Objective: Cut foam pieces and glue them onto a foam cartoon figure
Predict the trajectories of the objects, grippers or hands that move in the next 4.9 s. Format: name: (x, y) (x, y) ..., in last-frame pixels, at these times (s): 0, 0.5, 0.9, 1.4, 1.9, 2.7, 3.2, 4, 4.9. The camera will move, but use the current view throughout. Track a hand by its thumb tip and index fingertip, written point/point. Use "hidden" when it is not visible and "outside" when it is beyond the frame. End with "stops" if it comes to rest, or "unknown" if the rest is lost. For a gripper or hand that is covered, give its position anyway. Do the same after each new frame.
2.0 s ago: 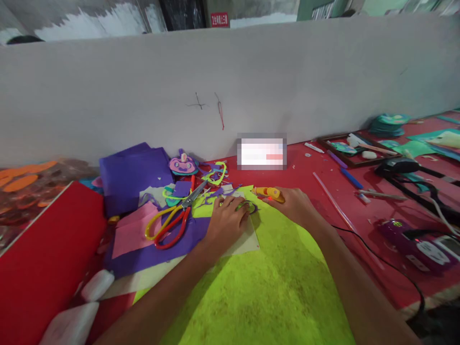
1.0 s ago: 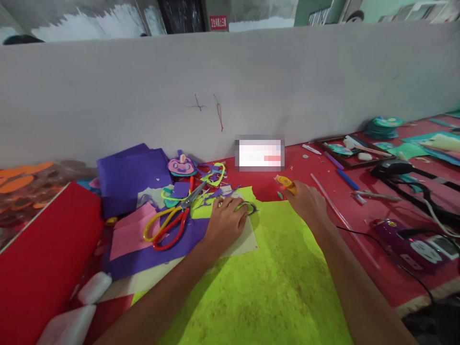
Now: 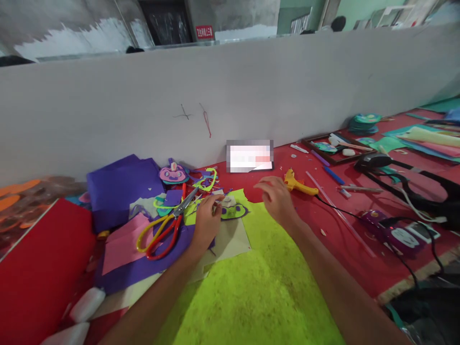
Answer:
lime and purple foam cartoon figure: (233, 211) (233, 211) (232, 211) (232, 211) (233, 212) (235, 214) (233, 210) (230, 202) (228, 199)
right hand: (268, 192)/(254, 187) (251, 206)/(238, 212) (243, 202)/(226, 196) (248, 201)/(238, 203) (248, 206)/(238, 206) (239, 219)/(240, 209) (241, 217)/(232, 201) (234, 202)/(235, 200) (248, 183)/(248, 197)

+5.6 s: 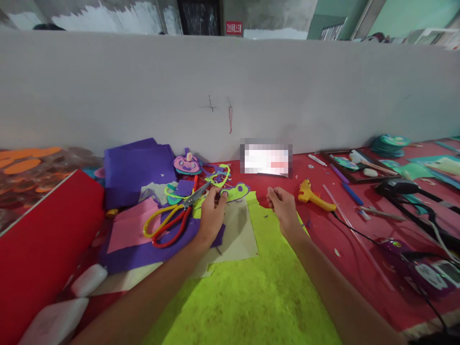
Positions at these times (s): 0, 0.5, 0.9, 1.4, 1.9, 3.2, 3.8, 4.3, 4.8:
right hand: (268, 187)/(270, 199) (260, 193)/(263, 202) (263, 191)/(265, 204) (263, 191)/(262, 199) (262, 190)/(265, 199) (252, 195)/(253, 193) (268, 185)/(271, 203) (274, 185)/(271, 186) (265, 188)/(268, 201)

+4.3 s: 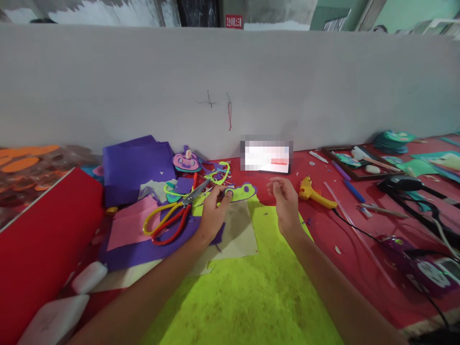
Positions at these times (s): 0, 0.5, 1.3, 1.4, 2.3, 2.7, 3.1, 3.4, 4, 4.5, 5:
lime and purple foam cartoon figure: (241, 193) (239, 192) (217, 179) (223, 181) (242, 197) stops
left hand: (231, 193)/(230, 195) (229, 191)/(228, 196) (211, 183)/(208, 189) (216, 184)/(214, 190) (234, 194)/(234, 197) (232, 192)/(234, 193) (238, 196)/(237, 199) (239, 196)/(238, 199) (238, 197)/(237, 200) (238, 197)/(235, 201) (229, 190)/(230, 191)
right hand: (274, 182)/(271, 183) (265, 185)/(268, 198) (290, 180)/(289, 194) (287, 179)/(287, 194) (251, 192)/(251, 193) (254, 192)/(256, 199) (252, 193)/(254, 200) (252, 194)/(253, 200) (251, 194)/(255, 201) stops

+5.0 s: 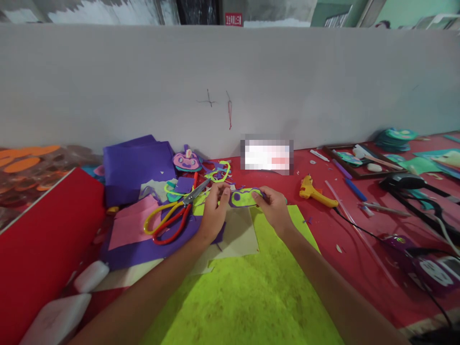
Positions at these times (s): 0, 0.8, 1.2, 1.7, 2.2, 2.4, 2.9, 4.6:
lime and purple foam cartoon figure: (245, 197) (239, 192) (254, 215) (253, 221) (246, 219) stops
red and yellow handled scissors: (185, 200) (185, 200) (185, 200) (185, 200) (185, 200) (185, 200) (178, 203) (241, 198)
left hand: (229, 189)/(230, 190) (235, 196)/(229, 177) (249, 215)/(257, 205) (249, 212)/(253, 214) (238, 204)/(249, 201) (238, 203)/(248, 202) (219, 199)/(224, 192) (228, 223)/(227, 213)
right hand: (253, 193)/(258, 201) (264, 187)/(265, 180) (270, 181)/(260, 184) (261, 186)/(266, 193) (257, 191)/(255, 191) (262, 185)/(265, 206) (257, 192)/(256, 197) (227, 218)/(231, 220)

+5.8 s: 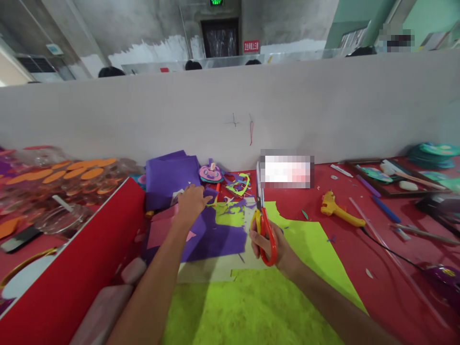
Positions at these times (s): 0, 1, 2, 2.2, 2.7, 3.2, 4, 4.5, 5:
red and yellow handled scissors: (261, 213) hidden (253, 222) (250, 223) (250, 222) stops
purple foam scrap: (208, 195) (236, 179) (230, 175) (223, 173) (230, 175) (238, 179) stops
left hand: (209, 195)/(203, 194) (231, 180)/(236, 172) (229, 177)/(222, 182) (222, 173)/(215, 179) (228, 175)/(219, 184) (235, 179)/(229, 187) stops

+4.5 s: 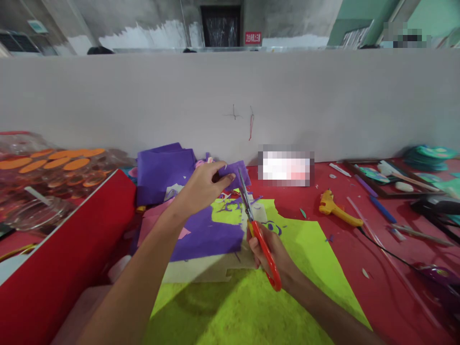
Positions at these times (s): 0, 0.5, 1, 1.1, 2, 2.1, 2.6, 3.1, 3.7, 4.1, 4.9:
red and yellow handled scissors: (251, 218) (250, 218) (250, 218) (251, 218) (252, 216) (252, 216) (251, 220) (253, 219) (236, 250) (255, 226) (262, 214)
purple foam scrap: (236, 175) (236, 175) (236, 174) (236, 175) (240, 180) (240, 180) (237, 181) (218, 177) (251, 223) hidden hidden
small purple foam cutout: hidden hidden hidden hidden hidden hidden hidden hidden hidden (240, 180) (252, 174)
left hand: (234, 175)/(226, 183) (234, 176)/(226, 184) (232, 176)/(226, 184) (233, 175)/(226, 183) (239, 183)/(236, 190) (239, 182)/(237, 190) (236, 182)/(233, 191) (219, 180)/(219, 178) (254, 225)/(251, 219) (248, 189)/(245, 187) (254, 178)/(251, 185)
right hand: (247, 236)/(255, 243) (245, 236)/(253, 244) (241, 239)/(251, 242) (241, 240)/(251, 242) (247, 235)/(252, 242) (246, 235)/(253, 243) (238, 240)/(250, 244) (245, 238)/(254, 247) (232, 256)/(247, 264) (259, 252)/(252, 254) (260, 234)/(252, 238)

